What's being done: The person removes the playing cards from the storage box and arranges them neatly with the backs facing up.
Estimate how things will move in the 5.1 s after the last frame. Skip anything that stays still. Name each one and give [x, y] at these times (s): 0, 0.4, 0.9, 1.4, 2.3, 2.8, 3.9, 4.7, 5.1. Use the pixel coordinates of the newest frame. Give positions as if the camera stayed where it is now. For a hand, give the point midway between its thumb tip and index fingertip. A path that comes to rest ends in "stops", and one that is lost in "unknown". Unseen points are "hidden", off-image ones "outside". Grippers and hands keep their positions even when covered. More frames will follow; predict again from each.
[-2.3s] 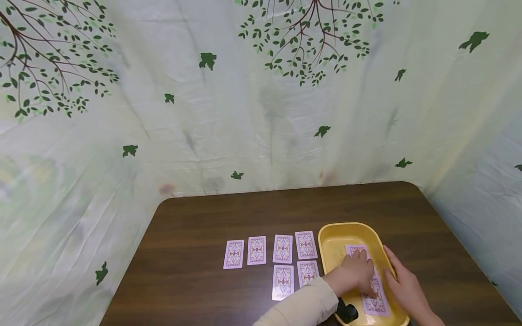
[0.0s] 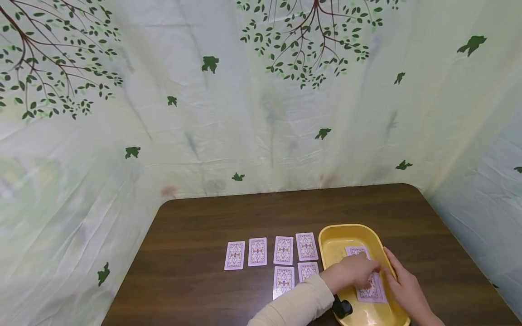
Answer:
pink-backed playing card: [369, 284] [373, 280] [374, 274] [374, 270] [304, 247] [253, 274] [254, 291] [255, 288] [255, 286]
left hand: [366, 280] [369, 282] [370, 278] [367, 270] [303, 248] [253, 268] [250, 297] [253, 292] [252, 290]

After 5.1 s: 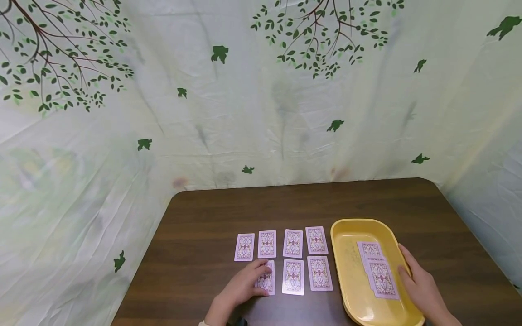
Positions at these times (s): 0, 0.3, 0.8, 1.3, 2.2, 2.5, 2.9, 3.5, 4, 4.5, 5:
pink-backed playing card: [383, 279] [383, 279] [383, 279] [383, 279] [383, 279] [383, 279] [384, 281] [385, 285] [386, 290] stops
left hand: [262, 282] [262, 281] [304, 263] [372, 271] [380, 279] [382, 280] [384, 288] stops

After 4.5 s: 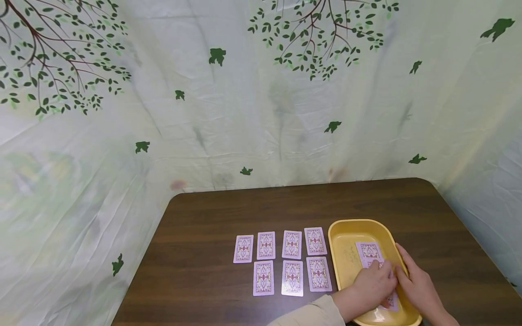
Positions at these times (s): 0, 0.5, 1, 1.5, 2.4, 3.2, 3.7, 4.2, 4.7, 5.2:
pink-backed playing card: [384, 291] [383, 290] [381, 284] [354, 267] [255, 286] [238, 285] [238, 284] stops
left hand: [385, 282] [384, 286] [383, 290] [358, 271] [255, 291] [239, 289] [238, 288] [238, 286] [237, 285] [243, 273]

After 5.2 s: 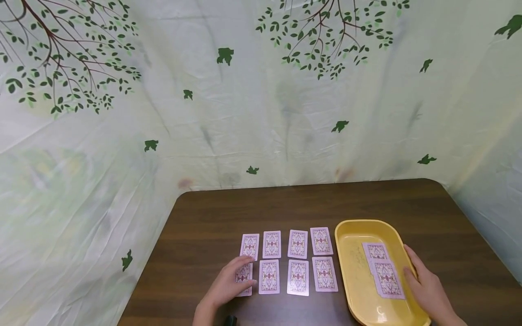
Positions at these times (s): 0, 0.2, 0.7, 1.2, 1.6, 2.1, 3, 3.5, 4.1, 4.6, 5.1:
pink-backed playing card: [388, 279] [388, 279] [388, 279] [388, 279] [388, 279] [389, 279] [390, 281] [392, 287] [393, 292] [390, 290] [389, 289]
left hand: [249, 272] [278, 265] [365, 268] [382, 269] [383, 275] [386, 276] [387, 283] [388, 288] [391, 291] [389, 292] [388, 297]

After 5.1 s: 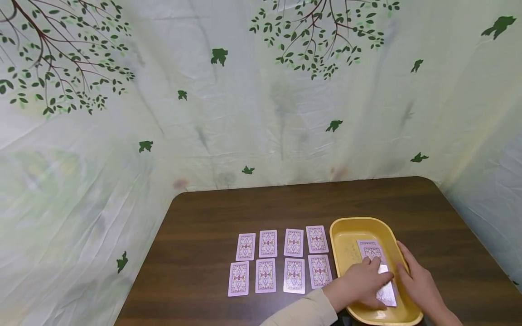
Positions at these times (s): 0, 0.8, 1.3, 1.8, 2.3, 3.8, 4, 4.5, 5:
pink-backed playing card: [383, 285] [368, 271] [321, 284] [324, 304] [327, 322] [321, 310] [321, 310] [321, 309] [318, 305]
left hand: [382, 293] [366, 276] [318, 286] unknown

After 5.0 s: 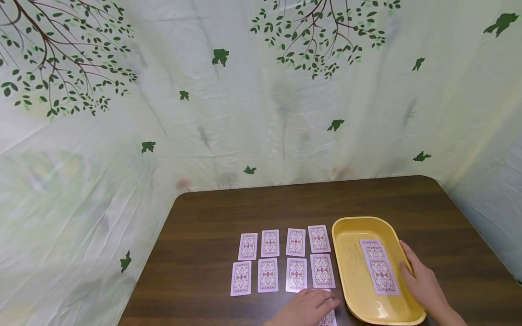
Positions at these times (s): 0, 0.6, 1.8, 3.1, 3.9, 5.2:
pink-backed playing card: [383, 276] [383, 276] [385, 277] [386, 279] [389, 286] [378, 272]
left hand: [329, 313] [368, 306] [388, 280] [384, 281] [386, 285] [374, 274]

